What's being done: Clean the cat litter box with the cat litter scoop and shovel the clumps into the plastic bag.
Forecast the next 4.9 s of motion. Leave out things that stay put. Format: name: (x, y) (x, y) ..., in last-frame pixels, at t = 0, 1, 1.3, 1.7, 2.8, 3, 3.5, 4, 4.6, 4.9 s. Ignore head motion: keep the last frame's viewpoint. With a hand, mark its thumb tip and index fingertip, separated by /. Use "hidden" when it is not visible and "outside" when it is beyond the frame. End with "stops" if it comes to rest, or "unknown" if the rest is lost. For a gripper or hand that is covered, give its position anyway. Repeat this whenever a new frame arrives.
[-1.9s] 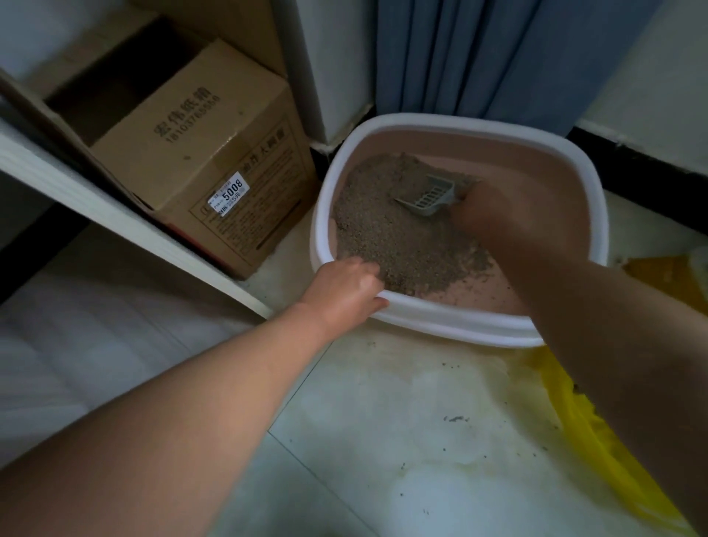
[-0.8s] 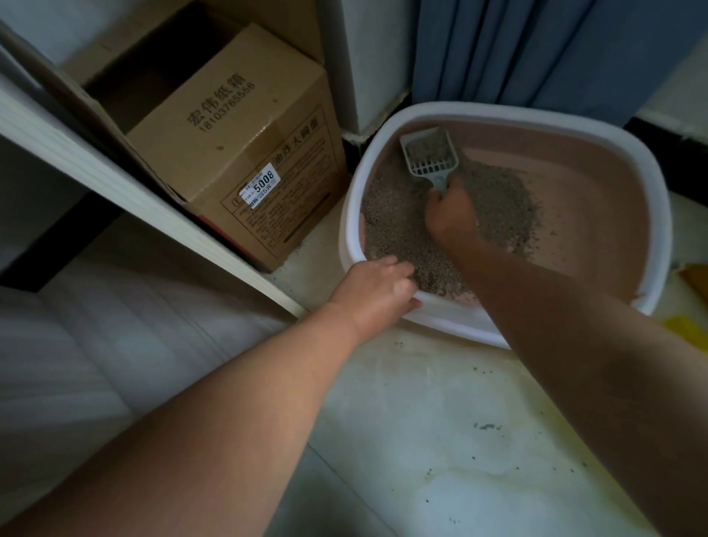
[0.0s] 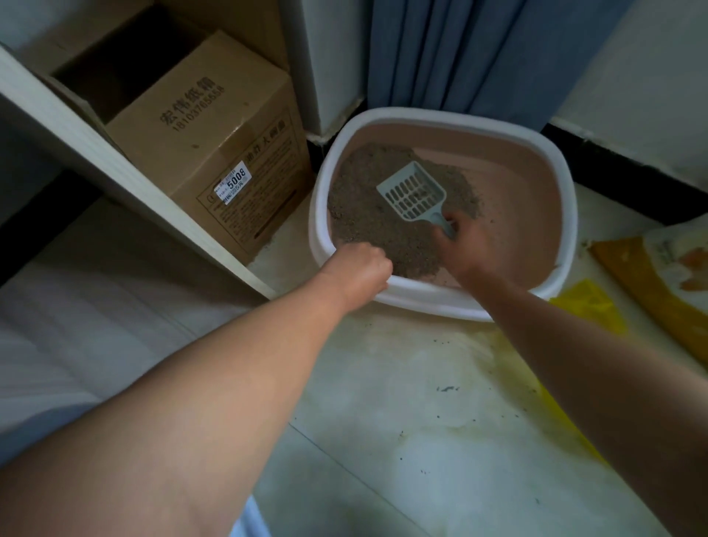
light blue slotted litter scoop: (416, 196) (412, 263) (371, 247) (365, 232) (472, 241) (492, 248) (555, 314) (602, 383) (593, 378) (601, 384)
left hand: (387, 275)/(373, 275) (385, 294)/(369, 289) (377, 302)/(365, 293) (390, 284)/(376, 273) (389, 287)/(378, 275) (388, 290)/(373, 282) (457, 310)/(452, 292) (475, 307)/(466, 304) stops
right hand: (434, 225)/(435, 221) (431, 267)/(440, 265) (387, 255)/(392, 251) (392, 247)/(391, 244) (490, 272)/(492, 270) (509, 283)/(515, 276) (571, 359)/(569, 356) (619, 421)/(608, 423) (603, 412)/(600, 421) (615, 419)/(606, 427)

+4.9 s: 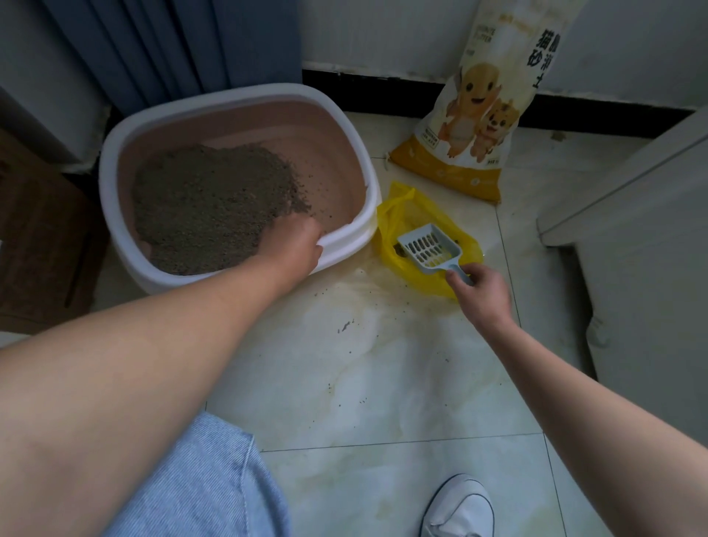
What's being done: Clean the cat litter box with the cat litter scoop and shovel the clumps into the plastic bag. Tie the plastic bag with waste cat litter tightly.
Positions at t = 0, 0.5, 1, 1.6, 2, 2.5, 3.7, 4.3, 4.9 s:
light blue slotted litter scoop: (434, 250) (442, 239) (428, 245) (402, 247) (401, 244) (362, 273) (230, 293) (234, 294) (276, 281)
pink litter box with white rim: (239, 187) (241, 188) (242, 188) (238, 197) (251, 168) stops
left hand: (318, 244)/(309, 244) (317, 241)/(310, 242) (299, 253)/(310, 250) (264, 282)/(287, 263) (272, 240)/(296, 215) (248, 237)/(260, 226) (208, 326)/(205, 303) (228, 315)/(221, 310) (280, 254)/(271, 258)
right hand: (452, 268)/(451, 278) (464, 258)/(445, 285) (452, 263)/(442, 280) (429, 266)/(420, 280) (430, 263)/(421, 278) (393, 286)/(396, 298) (276, 300)/(282, 291) (289, 298)/(290, 293) (317, 255)/(325, 253)

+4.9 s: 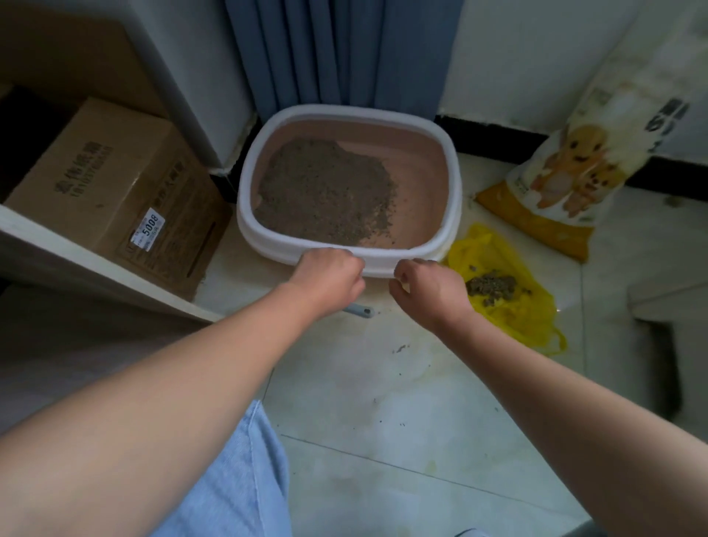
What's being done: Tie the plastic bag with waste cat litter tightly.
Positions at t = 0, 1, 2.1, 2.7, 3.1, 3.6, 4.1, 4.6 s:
yellow plastic bag: (503, 290) (503, 290) (502, 292) (511, 295) (512, 292) (546, 269) (540, 268) (547, 267)
left hand: (362, 271)/(354, 272) (496, 258)/(479, 248) (486, 270)/(484, 263) (513, 272)/(505, 271) (503, 253)/(495, 256) (560, 207)/(550, 209) (563, 204)/(553, 206) (569, 219)/(564, 215)
right hand: (393, 278)/(400, 278) (539, 274)/(549, 284) (541, 331)/(550, 301) (530, 326)/(531, 312) (558, 302)/(556, 296) (623, 239)/(611, 230) (613, 236)/(599, 227) (606, 229)/(599, 218)

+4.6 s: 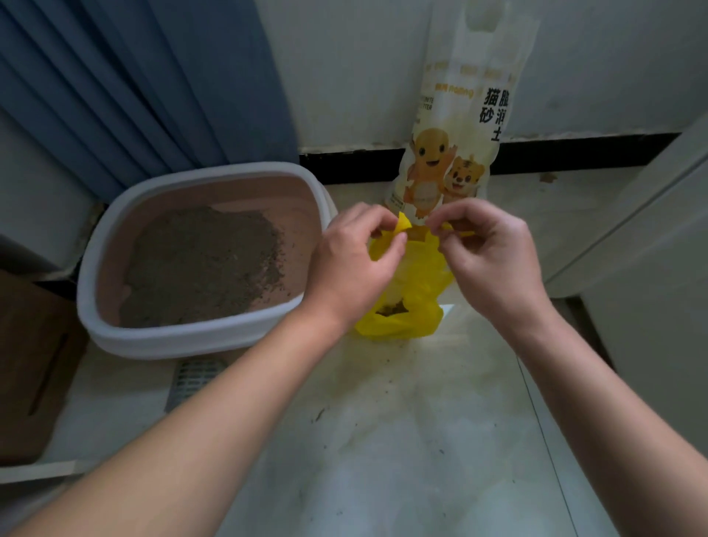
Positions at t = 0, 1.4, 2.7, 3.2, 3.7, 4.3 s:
yellow plastic bag: (407, 288) (412, 299) (410, 305) (408, 305) (409, 309) (400, 304)
left hand: (403, 232)/(397, 230) (418, 213)/(410, 218) (421, 259)/(430, 258) (409, 262)/(403, 250) (407, 278)/(407, 263) (385, 272)/(378, 273)
right hand: (444, 232)/(430, 223) (426, 255)/(434, 270) (414, 242)/(414, 237) (412, 245)/(419, 245) (407, 263)/(402, 282) (404, 273)/(398, 269)

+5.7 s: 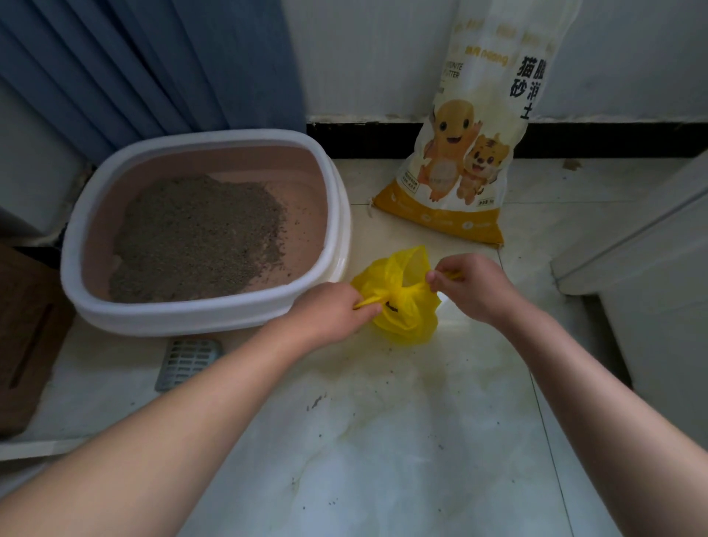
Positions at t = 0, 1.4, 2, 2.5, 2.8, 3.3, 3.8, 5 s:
yellow plastic bag: (399, 296) (388, 321) (389, 324) (397, 325) (399, 339) (378, 303) (358, 201) hidden
left hand: (382, 303)/(348, 322) (335, 348)/(320, 347) (368, 346)/(344, 336) (386, 356)/(393, 301) (385, 344)/(392, 315) (355, 297)/(364, 276) (338, 203)/(336, 163) unknown
right hand: (426, 272)/(432, 290) (450, 280)/(442, 281) (426, 307)/(428, 306) (427, 308)/(427, 309) (437, 309)/(438, 294) (435, 289)/(436, 267) (385, 220)/(387, 195) unknown

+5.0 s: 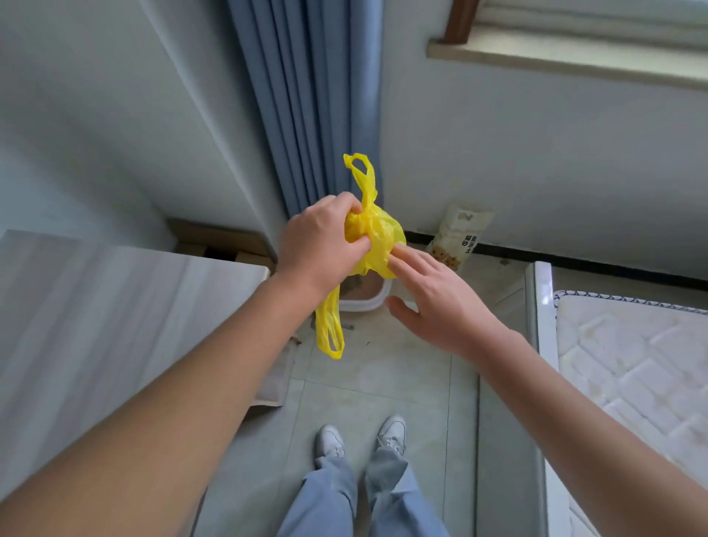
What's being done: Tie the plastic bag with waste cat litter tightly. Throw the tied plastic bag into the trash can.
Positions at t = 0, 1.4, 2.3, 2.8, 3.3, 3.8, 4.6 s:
yellow plastic bag: (374, 240) outside hidden hidden hidden hidden hidden
left hand: (368, 233)/(361, 211) outside unknown
right hand: (388, 297)/(382, 259) outside/(209, 524) unknown

